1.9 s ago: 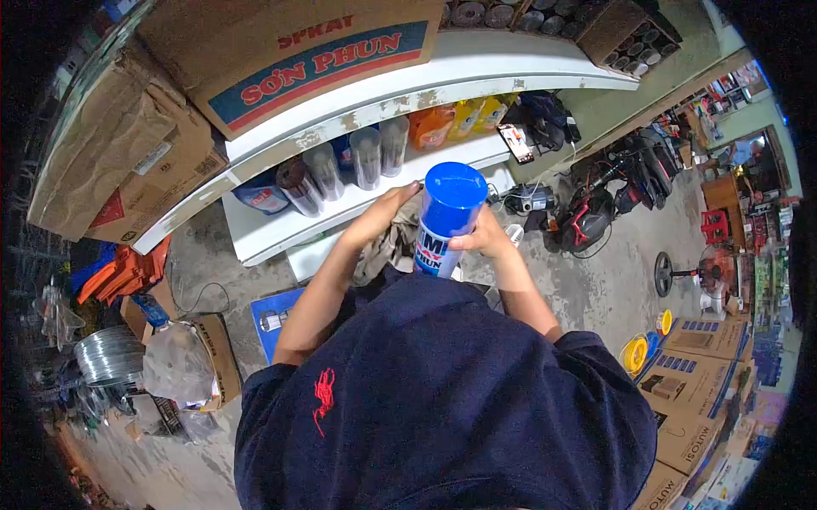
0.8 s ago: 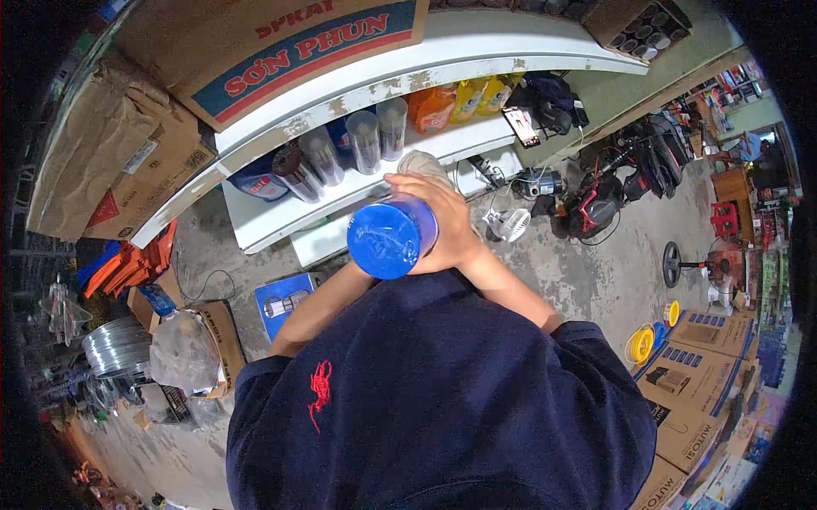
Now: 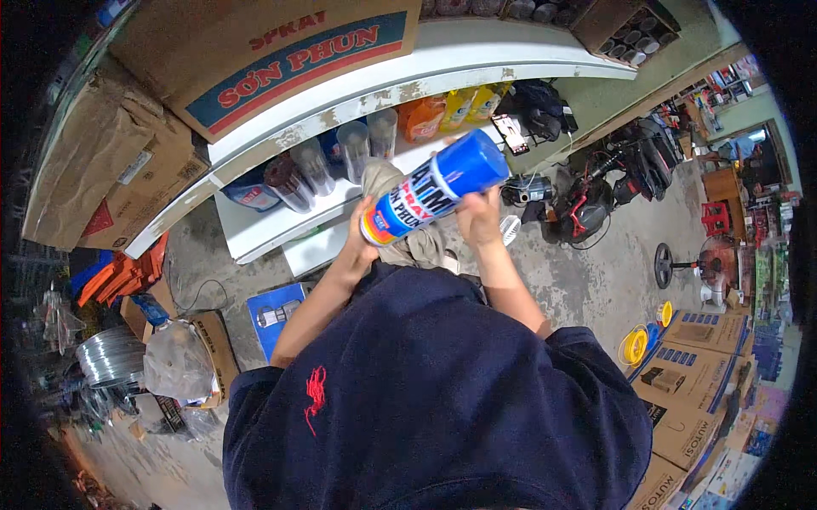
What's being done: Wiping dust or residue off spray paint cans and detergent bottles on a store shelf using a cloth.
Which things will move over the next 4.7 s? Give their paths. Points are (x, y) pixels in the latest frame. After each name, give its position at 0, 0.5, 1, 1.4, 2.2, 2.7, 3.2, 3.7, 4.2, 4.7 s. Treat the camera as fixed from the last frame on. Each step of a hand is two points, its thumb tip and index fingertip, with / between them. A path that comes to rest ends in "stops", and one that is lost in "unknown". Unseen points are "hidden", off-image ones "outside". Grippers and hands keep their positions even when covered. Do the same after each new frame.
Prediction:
blue-capped spray paint can: (430, 190) (421, 199) (460, 191) (465, 184) (443, 172) (408, 158) (431, 162) (436, 176) (438, 160) (437, 156)
grey-beige wiping cloth: (406, 236) (392, 207) (403, 211) (410, 221) (400, 222) (395, 223) (403, 219) (402, 202) (398, 208) (385, 221)
left hand: (366, 192)/(398, 194) (395, 223)/(416, 207) (406, 248)/(406, 242) (430, 259)/(424, 204) unknown
right hand: (452, 196)/(465, 150) (456, 145)/(457, 125) (459, 179)/(496, 153) (497, 176)/(471, 139) (469, 163)/(416, 124) (431, 214)/(448, 184) (455, 211)/(486, 150) (427, 206)/(446, 165) (437, 198)/(470, 146) (435, 171)/(464, 129)

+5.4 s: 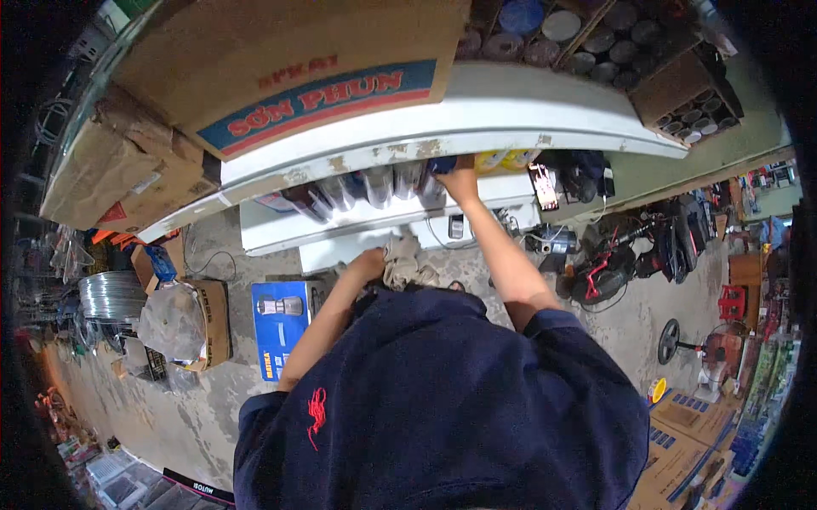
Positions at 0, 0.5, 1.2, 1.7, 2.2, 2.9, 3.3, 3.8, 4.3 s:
blue-capped spray paint can: (521, 15) (521, 15) (521, 15) (521, 15) (530, 21) (529, 18) (540, 28) (559, 50) (623, 176)
grey-beige wiping cloth: (406, 264) (397, 263) (403, 279) (409, 260) (399, 263) (375, 272) (396, 275) (410, 275) (416, 287)
left hand: (395, 262)/(395, 257) (390, 269)/(386, 265) (394, 285)/(384, 284) (397, 259)/(393, 249) (375, 269)/(379, 247) (349, 275)/(356, 253) (372, 272)/(382, 253) (394, 274)/(380, 251) (418, 267)/(391, 236)
right hand: (434, 173)/(459, 141) (512, 180)/(525, 171) (524, 176)/(534, 173) (466, 225)/(463, 225) (519, 40)/(558, 16) (529, 29)/outside (525, 32)/outside (528, 59)/(583, 41) (680, 218)/(713, 166)

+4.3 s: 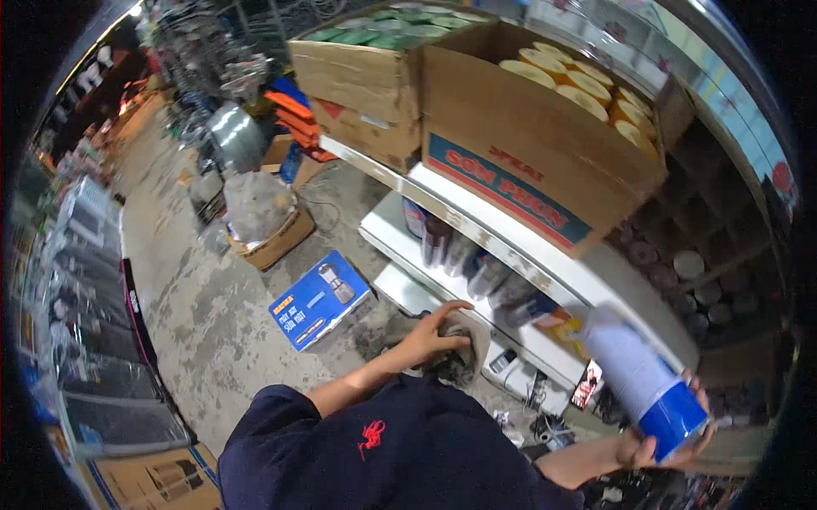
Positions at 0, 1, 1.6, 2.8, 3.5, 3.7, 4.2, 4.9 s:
blue-capped spray paint can: (642, 380) (501, 328) (500, 331) (562, 375) (517, 392) (497, 398) (539, 379) (481, 334)
grey-beige wiping cloth: (453, 354) hidden (517, 330) (610, 375) (569, 364) (551, 381) (572, 348) (502, 342)
left hand: (468, 344)/(471, 310) (474, 392)/(510, 327) (481, 366)/(512, 306) (535, 416)/(552, 356) (515, 403)/(537, 377) (497, 393)/(518, 380) (529, 401)/(532, 369) (488, 371)/(469, 329)
right hand: (658, 439)/(711, 420) (509, 310)/(489, 305) (526, 312)/(499, 298) (579, 416)/(586, 379) (564, 390)/(578, 369) (559, 407)/(558, 381) (566, 386)/(557, 363) (492, 357)/(491, 335)

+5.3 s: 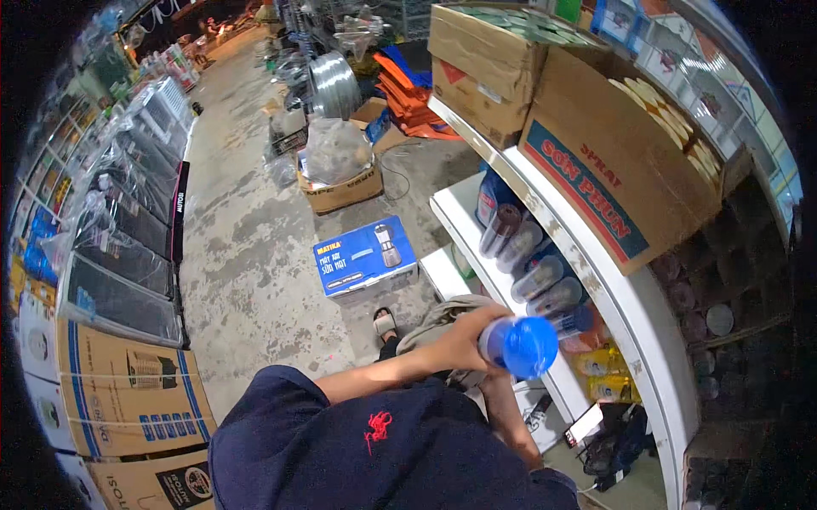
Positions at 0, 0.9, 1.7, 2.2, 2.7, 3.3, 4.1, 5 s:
blue-capped spray paint can: (516, 346) (480, 284) (446, 222) (468, 208) (479, 208) (482, 214) stops
grey-beige wiping cloth: (447, 325) (494, 325) (508, 386) (515, 439) (515, 430) (516, 374) (482, 355) (456, 337)
left hand: (502, 369)/(509, 313) (474, 256)/(489, 255) (462, 210)/(442, 191) (480, 213)/(462, 191) (486, 217)/(474, 192) (472, 269)/(476, 268) (474, 335)/(468, 336) (453, 316)/(451, 326)
right hand: (502, 334)/(487, 323) (492, 315)/(491, 301) (523, 383)/(518, 386) (535, 442)/(521, 454) (537, 435)/(525, 448) (509, 388)/(523, 376) (551, 383)/(551, 384) (555, 404)/(563, 404)

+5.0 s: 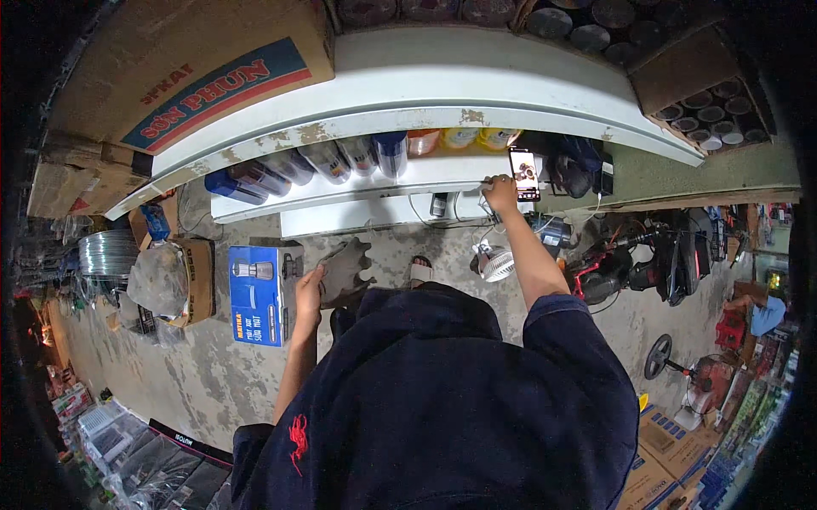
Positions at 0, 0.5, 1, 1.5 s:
grey-beige wiping cloth: (342, 272) (349, 262) (336, 267) (341, 236)
left hand: (319, 266)/(329, 271) (317, 268)/(331, 253) (312, 276)/(316, 261) (326, 245)/(328, 227)
right hand: (484, 190)/(490, 180) (491, 192)/(501, 180) (468, 190)/(468, 190) (659, 492)/(634, 497)

